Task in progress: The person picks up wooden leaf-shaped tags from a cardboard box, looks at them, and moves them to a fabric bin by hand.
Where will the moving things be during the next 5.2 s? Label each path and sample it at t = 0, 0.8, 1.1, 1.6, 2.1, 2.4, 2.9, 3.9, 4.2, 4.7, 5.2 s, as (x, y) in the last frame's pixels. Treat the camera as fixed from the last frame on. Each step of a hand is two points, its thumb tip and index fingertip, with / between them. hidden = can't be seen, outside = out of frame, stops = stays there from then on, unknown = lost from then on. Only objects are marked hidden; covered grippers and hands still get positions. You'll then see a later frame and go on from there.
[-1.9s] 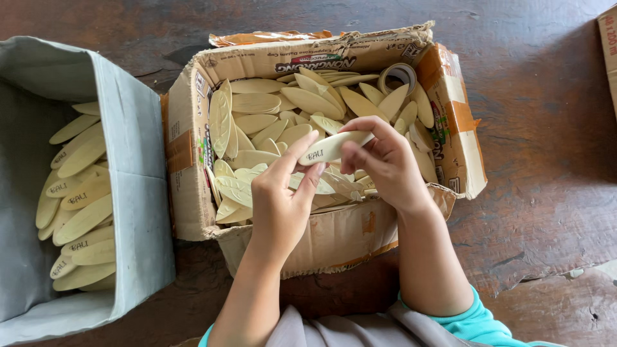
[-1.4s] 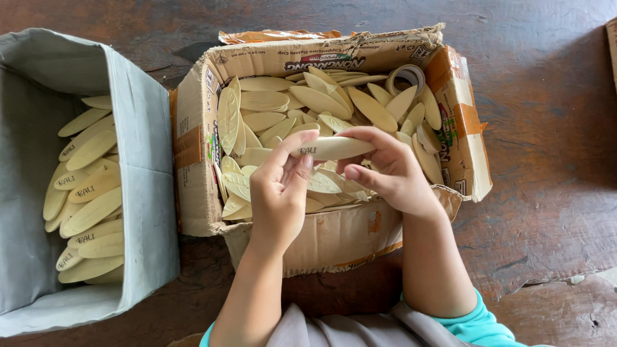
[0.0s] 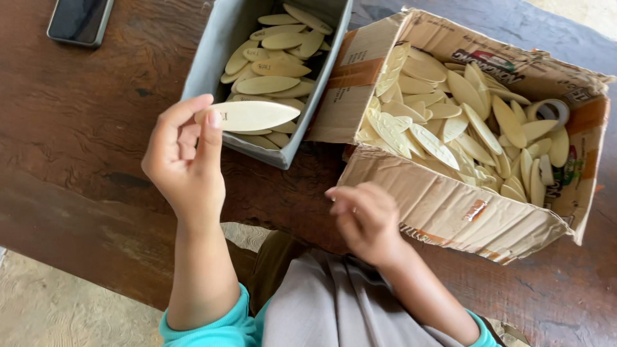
left hand: (211, 117)/(206, 102) (224, 86)/(230, 76) (259, 77)/(271, 73) (482, 86)/(498, 86) (462, 89)/(465, 69) (437, 87)/(437, 62) (431, 83)/(432, 58) (425, 83)/(428, 59) (420, 85)/(422, 60) (419, 83)/(424, 60) (423, 81)/(429, 60)
right hand: (343, 203)/(329, 196) (294, 212)/(285, 208) (303, 220)/(294, 217) (476, 191)/(469, 184) (510, 119)/(514, 113) (429, 96)/(426, 73) (411, 100)/(391, 72) (456, 78)/(458, 88) (407, 150)/(394, 108) (408, 148)/(401, 111) (503, 100)/(486, 95)

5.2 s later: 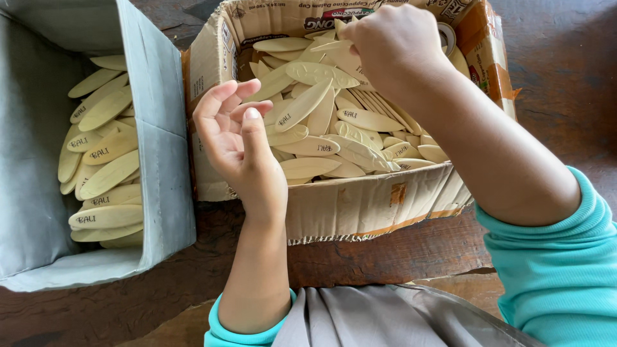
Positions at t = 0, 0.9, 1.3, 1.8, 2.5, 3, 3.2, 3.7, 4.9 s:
wooden leaf-shaped BALI tag: hidden hidden hidden (342, 65) (408, 86) (370, 108) (375, 120) (370, 115) (367, 99)
left hand: (246, 114)/(234, 90) (247, 115)/(237, 91) (252, 113)/(246, 90) (273, 109)/(272, 89) (343, 122)/(339, 105) (345, 128)/(344, 92) (360, 143)/(358, 118) (361, 130)/(359, 93) (345, 123)/(338, 92)
right hand: (378, 55)/(360, 57) (283, 121)/(282, 117) (343, 77)/(336, 75) (345, 58)/(336, 48) (413, 93)/(435, 79) (394, 115)/(389, 102) (394, 116)/(394, 104) (395, 120)/(399, 85) (392, 135)/(390, 85)

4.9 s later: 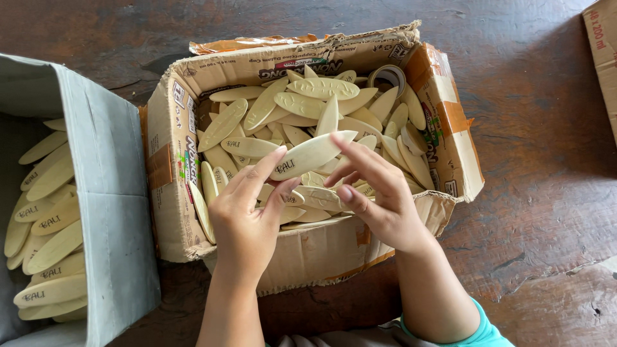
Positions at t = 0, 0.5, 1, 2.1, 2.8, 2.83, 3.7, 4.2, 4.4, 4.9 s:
left hand: (295, 178)/(282, 150) (295, 178)/(281, 150) (302, 180)/(292, 154) (301, 181)/(295, 158) (302, 178)/(283, 160) (301, 177)/(283, 160) (292, 171)/(294, 174) (292, 173)/(290, 171) (288, 174)/(286, 170) (286, 172)/(284, 168)
right hand: (340, 188)/(334, 138) (319, 210)/(298, 178) (314, 221)/(309, 153) (305, 216)/(286, 177) (317, 194)/(315, 147) (314, 195)/(309, 151) (304, 206)/(284, 177) (308, 201)/(296, 159) (344, 167)/(341, 129) (346, 169)/(349, 122)

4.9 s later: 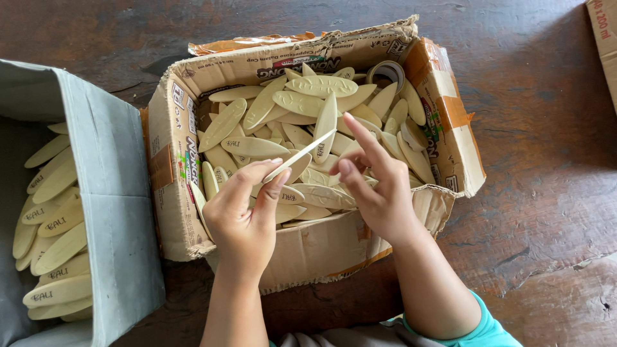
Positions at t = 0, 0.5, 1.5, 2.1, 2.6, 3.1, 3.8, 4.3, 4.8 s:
wooden leaf-shaped BALI tag: (300, 156) (321, 160) (318, 145) (316, 144) (317, 145) (320, 152) (319, 148) (314, 155) (303, 144)
left hand: (285, 171)/(282, 166) (291, 175)/(295, 170) (294, 176)/(289, 159) (300, 177)/(287, 158) (301, 177)/(290, 159) (306, 179)/(300, 163) (302, 179)/(294, 168) (293, 170)/(295, 166) (280, 153)/(283, 147)
right hand: (344, 166)/(347, 119) (356, 152)/(353, 144) (306, 200)/(288, 172) (319, 183)/(315, 139) (321, 187)/(316, 145) (337, 169)/(348, 115) (322, 191)/(313, 155) (315, 185)/(307, 145) (334, 169)/(343, 120)

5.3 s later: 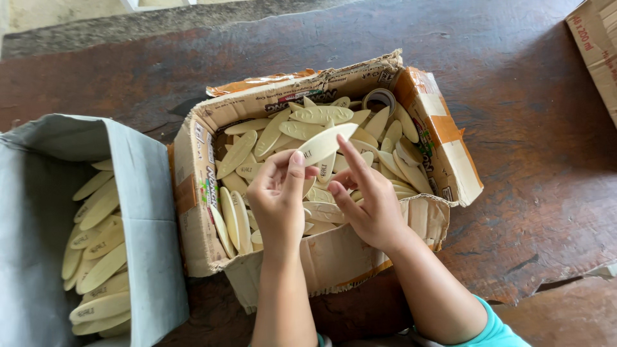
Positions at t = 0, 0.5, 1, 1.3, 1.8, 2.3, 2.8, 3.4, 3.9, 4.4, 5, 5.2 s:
wooden leaf-shaped BALI tag: (324, 145) (324, 153) (326, 152) (326, 149) (326, 149) (323, 149) (327, 150) (339, 158) (353, 153) (346, 156) (339, 145) (344, 147)
left hand: (300, 152)/(307, 153) (303, 157)/(312, 157) (305, 157)/(314, 159) (302, 159)/(312, 157) (303, 159)/(312, 159) (300, 160)/(310, 161) (302, 159)/(313, 161) (304, 162)/(314, 144) (335, 170)/(327, 148) (325, 167)/(321, 149) (323, 164)/(320, 159) (319, 163)/(324, 159)
right hand: (333, 187)/(341, 138) (326, 192)/(321, 149) (329, 189)/(327, 148) (339, 183)/(341, 140) (330, 191)/(330, 147) (335, 191)/(327, 149) (344, 181)/(349, 135) (367, 154)/(359, 144) (390, 144)/(373, 135) (388, 148)/(368, 139) (329, 190)/(307, 165) (334, 190)/(313, 165)

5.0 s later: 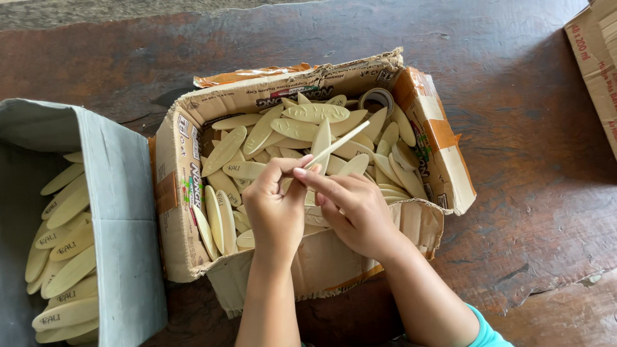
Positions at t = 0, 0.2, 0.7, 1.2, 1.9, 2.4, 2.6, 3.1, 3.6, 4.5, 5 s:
wooden leaf-shaped BALI tag: (334, 147) (339, 149) (336, 150) (340, 159) (331, 164) (281, 160) (261, 171) (270, 187) (274, 176) (299, 194) (310, 193)
left hand: (316, 166)/(313, 162) (311, 165)/(317, 161) (318, 168)/(313, 163) (313, 164)/(317, 165) (306, 163)/(308, 164) (254, 167)/(255, 163) (230, 177)/(232, 175) (243, 190)/(244, 187) (253, 196)/(246, 185) (275, 203)/(280, 199) (280, 206)/(279, 209)
right hand: (321, 194)/(299, 168) (327, 194)/(305, 167) (347, 174)/(351, 131) (376, 153)/(366, 148) (342, 170)/(344, 159) (365, 159)/(352, 142) (369, 165)/(354, 136) (375, 183)/(360, 126) (309, 197)/(304, 160) (325, 182)/(319, 184) (350, 168)/(347, 163)

